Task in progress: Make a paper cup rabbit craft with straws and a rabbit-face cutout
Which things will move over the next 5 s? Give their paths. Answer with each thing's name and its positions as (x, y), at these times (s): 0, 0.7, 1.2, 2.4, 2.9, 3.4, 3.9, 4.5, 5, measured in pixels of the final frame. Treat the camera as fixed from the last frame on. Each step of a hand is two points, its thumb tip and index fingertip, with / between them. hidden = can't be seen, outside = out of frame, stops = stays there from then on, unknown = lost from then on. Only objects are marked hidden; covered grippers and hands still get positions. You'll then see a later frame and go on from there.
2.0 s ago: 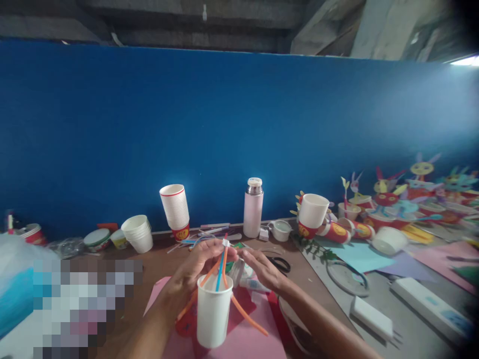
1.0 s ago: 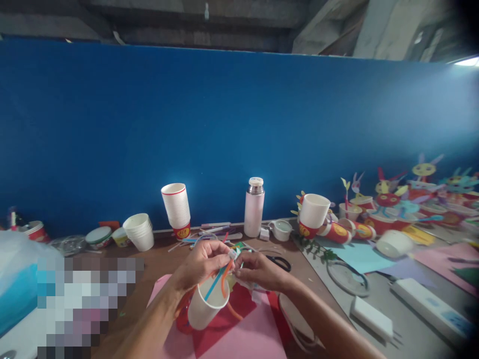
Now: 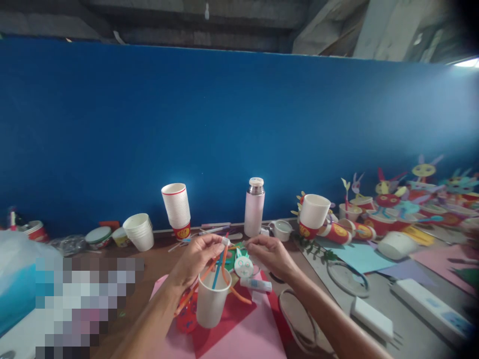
white paper cup with orange and blue straws: (212, 297) (224, 297) (225, 299) (219, 301) (218, 300) (221, 308) (217, 321) (215, 330) (218, 321)
left hand: (228, 245)/(229, 245) (239, 249)/(240, 247) (241, 250)/(243, 249) (237, 249)/(241, 248) (237, 249)/(237, 249) (237, 252)/(238, 253) (239, 261)/(238, 267) (243, 276)/(242, 278) (244, 275)/(250, 278)
right hand: (249, 247)/(245, 250) (242, 248)/(245, 256) (241, 248)/(245, 256) (245, 254)/(242, 257) (247, 255)/(245, 259) (246, 253)/(245, 255) (246, 264)/(235, 247) (248, 277)/(238, 271) (248, 269)/(241, 266)

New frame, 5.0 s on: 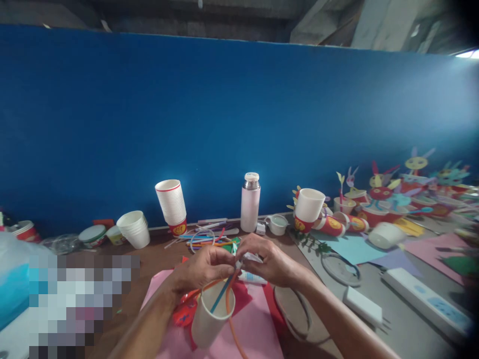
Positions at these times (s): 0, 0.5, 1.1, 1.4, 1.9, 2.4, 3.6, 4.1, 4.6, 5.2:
white paper cup with orange and blue straws: (212, 315) (223, 280) (225, 285) (223, 284) (222, 281) hidden (213, 288) (213, 289) (217, 292) (219, 319)
left hand: (238, 270)/(244, 272) (231, 253)/(237, 247) (237, 250)/(243, 248) (231, 246)/(234, 244) (228, 244)/(233, 244) (228, 245)/(233, 243) (233, 243)/(234, 247) (232, 244)/(235, 247) (233, 246)/(237, 246) (235, 259)/(236, 259)
right hand: (242, 263)/(236, 261) (244, 251)/(241, 250) (242, 249)/(241, 251) (240, 255)/(237, 246) (237, 258)/(235, 244) (238, 257)/(231, 245) (241, 252)/(233, 248) (241, 250)/(236, 246) (237, 248)/(234, 245) (236, 261)/(232, 249)

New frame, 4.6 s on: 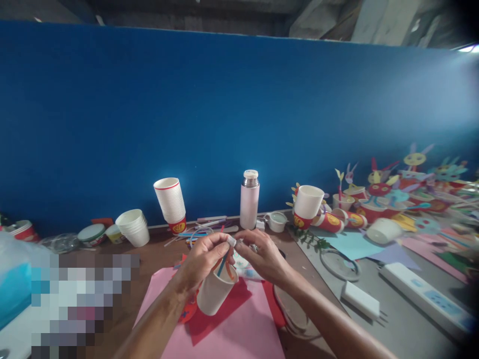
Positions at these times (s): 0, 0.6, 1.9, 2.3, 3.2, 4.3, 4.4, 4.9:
white paper cup with orange and blue straws: (216, 288) (218, 315) (231, 324) (225, 292) (229, 303) (234, 322) (235, 324) (245, 325)
left hand: (232, 243)/(236, 243) (234, 256)/(235, 256) (237, 254)/(232, 252) (238, 245)/(237, 247) (238, 247)/(240, 241) (238, 250)/(237, 250) stops
right hand: (236, 245)/(233, 243) (235, 258)/(231, 246) (238, 254)/(233, 241) (244, 248)/(236, 238) (243, 249)/(236, 238) (245, 252)/(243, 250) (246, 252)/(242, 250) (246, 253)/(238, 245)

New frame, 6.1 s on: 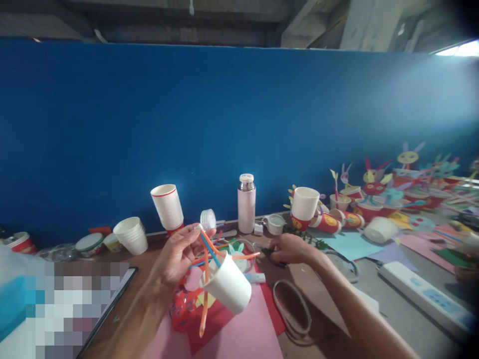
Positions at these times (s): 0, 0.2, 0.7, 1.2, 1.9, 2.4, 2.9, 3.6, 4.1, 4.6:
white paper cup with orange and blue straws: (228, 284) (225, 287) (221, 283) (222, 283) (220, 287) (214, 288) (210, 279) (213, 305) (232, 310) (219, 295)
roll of clear tape: (208, 220) (205, 218) (208, 218) (211, 216) (213, 219) (210, 220) (201, 214) (220, 227) (238, 235) (267, 295)
black-handled scissors: (269, 253) (273, 238) (258, 259) (243, 261) (235, 259) (233, 260) (272, 255) (263, 255) stops
left hand: (201, 231)/(201, 227) (198, 231)/(199, 226) (199, 232)/(197, 229) (203, 232)/(203, 231) (206, 235)/(202, 236) (201, 235)/(200, 234) (191, 229)/(194, 228) (210, 243)/(210, 241) (236, 258)/(237, 258) (206, 233)/(206, 231)
right hand: (278, 256)/(273, 255) (278, 244)/(271, 244) (276, 276)/(252, 265) (247, 279)/(233, 265) (236, 277)/(228, 266) (235, 277)/(230, 267) (280, 258)/(271, 254) (261, 235)/(258, 239) (246, 242)/(244, 246) (273, 295)/(272, 293)

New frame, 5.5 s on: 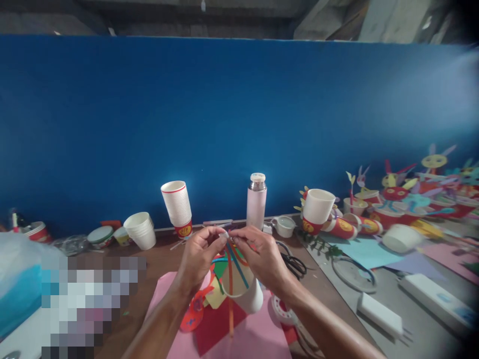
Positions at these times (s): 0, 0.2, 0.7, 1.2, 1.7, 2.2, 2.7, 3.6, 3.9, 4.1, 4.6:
white paper cup with orange and blue straws: (243, 287) (244, 288) (250, 294) (248, 282) (250, 279) (245, 273) (254, 279) (244, 273) (242, 276) (240, 276) (244, 279)
left hand: (229, 237)/(227, 233) (230, 237)/(228, 233) (232, 240)/(231, 234) (229, 239)/(227, 234) (227, 239)/(231, 231) (229, 242)/(230, 239) (232, 241)/(231, 230) (230, 239)/(230, 227) (225, 235)/(233, 231) (227, 235)/(234, 233) (213, 228)/(229, 226)
right hand: (238, 239)/(227, 236) (234, 241)/(226, 237) (232, 244)/(226, 240) (236, 239)/(230, 245) (235, 242)/(232, 247) (234, 244)/(231, 246) (238, 240)/(236, 243) (234, 245)/(233, 251) (230, 248)/(230, 259) (231, 249)/(230, 259) (233, 248)/(227, 254)

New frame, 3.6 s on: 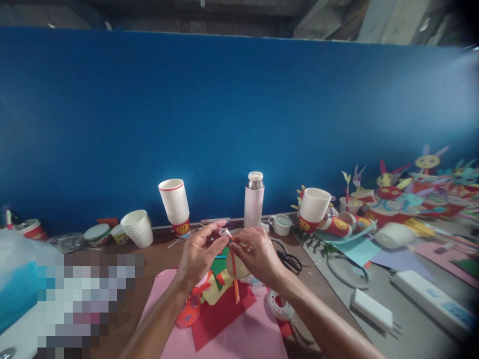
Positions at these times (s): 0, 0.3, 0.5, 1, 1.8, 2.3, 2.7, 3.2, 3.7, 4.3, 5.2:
white paper cup with orange and blue straws: (240, 269) (238, 272) (236, 272) (240, 275) (240, 279) (232, 285) (235, 289) (235, 292) (239, 286) (241, 266) (248, 247)
left hand: (227, 236)/(227, 224) (222, 232)/(230, 229) (224, 232)/(231, 230) (210, 225)/(226, 224) (225, 233)/(229, 238) (218, 229)/(220, 232) (222, 233)/(225, 236) (225, 236)/(226, 236) (229, 236)/(230, 234) (223, 229)/(226, 227) (234, 253)/(235, 256)
right hand: (230, 242)/(230, 248) (227, 246)/(227, 256) (227, 246)/(227, 256) (229, 246)/(224, 251) (228, 245)/(227, 255) (243, 229)/(236, 230) (245, 241)/(239, 246) (245, 276)/(230, 249) (233, 296)/(227, 241) (237, 267)/(237, 230) (246, 254)/(248, 221)

